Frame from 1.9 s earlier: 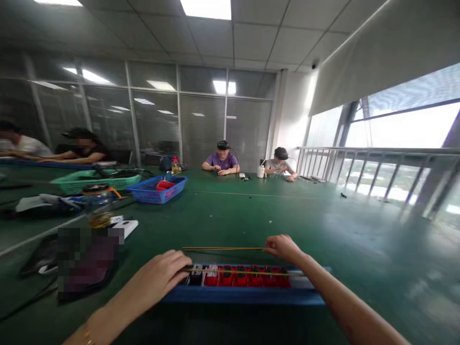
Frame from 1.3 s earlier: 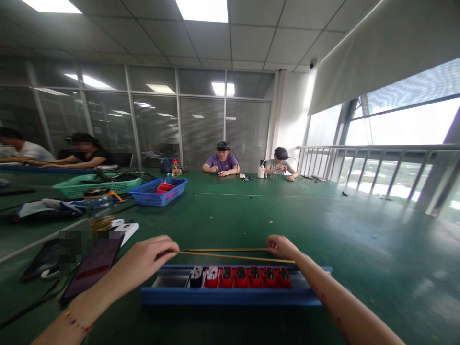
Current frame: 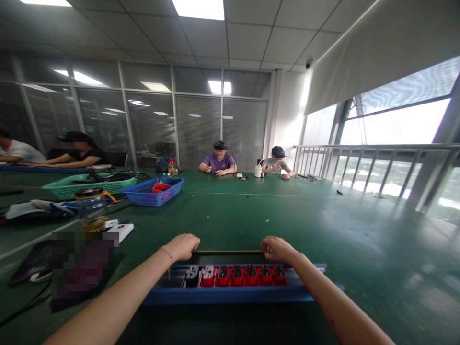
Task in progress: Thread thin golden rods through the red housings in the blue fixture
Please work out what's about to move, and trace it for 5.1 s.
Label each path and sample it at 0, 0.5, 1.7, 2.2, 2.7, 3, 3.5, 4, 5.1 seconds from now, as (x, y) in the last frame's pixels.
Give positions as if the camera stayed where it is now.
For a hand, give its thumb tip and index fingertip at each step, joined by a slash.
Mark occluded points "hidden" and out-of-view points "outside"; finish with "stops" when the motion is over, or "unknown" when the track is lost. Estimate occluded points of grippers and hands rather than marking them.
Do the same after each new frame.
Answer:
thin golden rod: (229, 251) (230, 239) (231, 265) (233, 264) (237, 256) (240, 248) (227, 246) stops
thin golden rod: (229, 252) (230, 240) (231, 266) (233, 265) (237, 266) (237, 266) (233, 266) (237, 267) (229, 251)
thin golden rod: (229, 253) (230, 241) (230, 267) stops
left hand: (187, 252)/(194, 253) (195, 243)/(197, 242) (193, 261)/(191, 267) (194, 260)/(194, 269) (194, 261)/(197, 262) (190, 257)/(195, 246) (187, 257)/(186, 264) (188, 263)/(185, 271) (195, 248)/(194, 251)
right hand: (269, 253)/(263, 252) (267, 242)/(263, 240) (272, 261)/(273, 263) (274, 261)/(281, 266) (280, 247)/(288, 258) (287, 240)/(296, 254) (263, 244)/(270, 250) (266, 251)/(265, 252) (266, 250)/(263, 251)

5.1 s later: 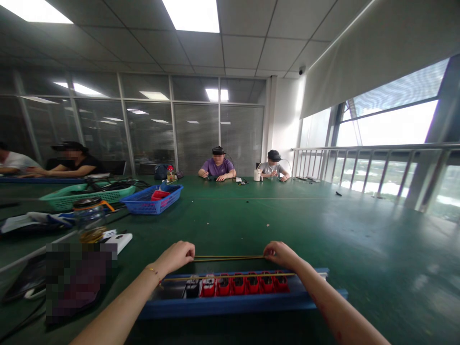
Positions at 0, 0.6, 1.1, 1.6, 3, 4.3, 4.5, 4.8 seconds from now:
thin golden rod: (229, 257) (229, 257) (229, 257) (225, 256) (234, 262) (235, 274) stops
thin golden rod: (229, 259) (225, 258) (225, 258) (225, 258) (234, 264) (235, 276) stops
thin golden rod: (230, 277) (233, 276) (228, 260) (225, 260) (234, 266) (235, 279) stops
left hand: (195, 258)/(194, 260) (184, 279)/(186, 280) (182, 259)/(181, 263) (187, 262)/(192, 259) (194, 262)/(193, 266) (193, 276)/(192, 277) stops
right hand: (267, 257)/(264, 257) (268, 256)/(264, 257) (267, 244)/(262, 243) (268, 256)/(263, 258) (280, 258)/(278, 258) (278, 270)/(280, 272) stops

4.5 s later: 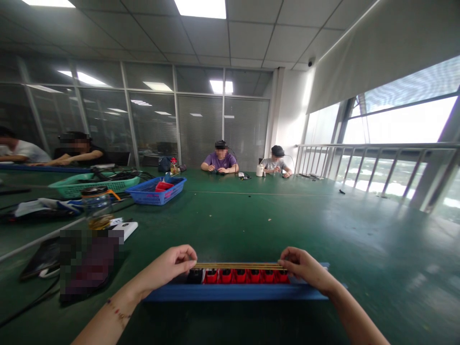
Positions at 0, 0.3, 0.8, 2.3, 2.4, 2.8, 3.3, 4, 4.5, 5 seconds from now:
thin golden rod: (238, 264) (238, 263) (238, 263) (230, 265) (230, 265) (235, 264) (238, 260) (241, 242) (229, 247) (230, 248)
right hand: (280, 262)/(282, 264) (281, 262)/(281, 264) (281, 259)/(280, 265) (282, 259)/(280, 265) (282, 259)/(280, 265) (281, 261)/(280, 263) (282, 260)/(279, 258) (285, 244)/(280, 247) (269, 248)/(263, 248) (271, 248)/(264, 248)

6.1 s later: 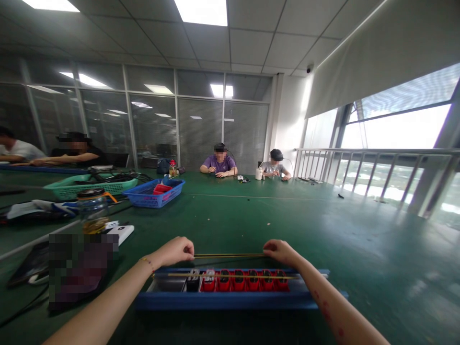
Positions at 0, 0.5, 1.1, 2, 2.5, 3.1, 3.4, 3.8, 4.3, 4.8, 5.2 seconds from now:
thin golden rod: (228, 254) (228, 254) (228, 254) (228, 254) (228, 255) (226, 256) (226, 256) (228, 255) (232, 248) (238, 257) (236, 265)
thin golden rod: (229, 256) (228, 256) (228, 256) (228, 256) (228, 257) (226, 258) (226, 258) (228, 257) (232, 249) (238, 258) (236, 266)
thin golden rod: (229, 276) (229, 276) (234, 276) (233, 252) (228, 259) (226, 259) (226, 259) (228, 258) (232, 250) (238, 259) (236, 268)
left hand: (195, 258)/(193, 260) (200, 256)/(201, 252) (185, 277)/(184, 280) (192, 255)/(189, 259) (193, 260)/(190, 261) (188, 284)/(185, 281) (189, 269)/(185, 275) (189, 261)/(196, 252) (195, 255)/(195, 254) (200, 247)/(197, 253) (198, 259)/(195, 264)
right hand: (266, 252)/(264, 250) (268, 256)/(264, 256) (268, 256)/(264, 256) (269, 237)/(266, 249) (264, 258)/(264, 253) (267, 256)/(265, 256) (269, 255)/(263, 256) (271, 259)/(265, 256) (272, 246)/(268, 247) (278, 266)/(278, 262) (277, 265)/(277, 268)

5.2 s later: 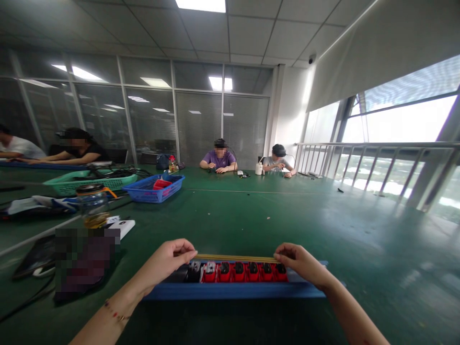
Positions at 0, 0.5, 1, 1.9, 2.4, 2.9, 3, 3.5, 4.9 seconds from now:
thin golden rod: (236, 257) (237, 262) (237, 262) (237, 263) (237, 262) (238, 261) (240, 258) (249, 239) (229, 249)
thin golden rod: (236, 258) (237, 264) (237, 264) (237, 265) (237, 265) (238, 265) (238, 264) (242, 265) (230, 250)
left hand: (198, 251)/(195, 256) (198, 259)/(195, 263) (198, 260)/(198, 263) (199, 261)/(199, 265) (198, 261)/(199, 266) (197, 260)/(198, 264) (197, 261)/(199, 263) (194, 261)/(196, 246) (198, 249)/(197, 251)
right hand: (276, 257)/(276, 259) (277, 261)/(280, 262) (277, 261)/(276, 261) (278, 261)/(275, 265) (277, 261)/(273, 265) (281, 258)/(276, 257) (283, 257)/(278, 255) (288, 242)/(283, 243) (266, 252)/(265, 249)

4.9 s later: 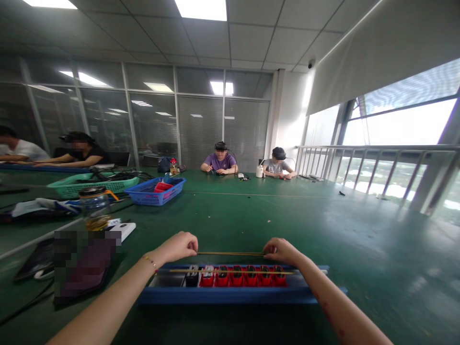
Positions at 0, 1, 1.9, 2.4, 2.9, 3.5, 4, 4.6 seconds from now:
thin golden rod: (230, 253) (230, 253) (230, 253) (229, 253) (234, 236) (243, 255) (236, 266) (237, 266)
thin golden rod: (230, 254) (228, 255) (228, 255) (229, 254) (234, 237) (242, 256) (236, 267) (237, 268)
thin golden rod: (231, 272) (237, 267) (227, 258) (229, 255) (234, 238) (243, 258) (236, 270) (237, 271)
left hand: (198, 253)/(197, 254) (184, 258)/(186, 264) (193, 254)/(193, 256) (190, 253)/(196, 256) (196, 238)/(199, 239) (194, 247)/(196, 248) (193, 261)/(191, 263) (194, 262)/(193, 267)
right hand: (266, 256)/(265, 253) (268, 253)/(266, 254) (264, 258)/(264, 256) (270, 254)/(262, 254) (275, 241)/(269, 241) (284, 260)/(281, 258) (282, 265)/(281, 267) (282, 266)/(282, 270)

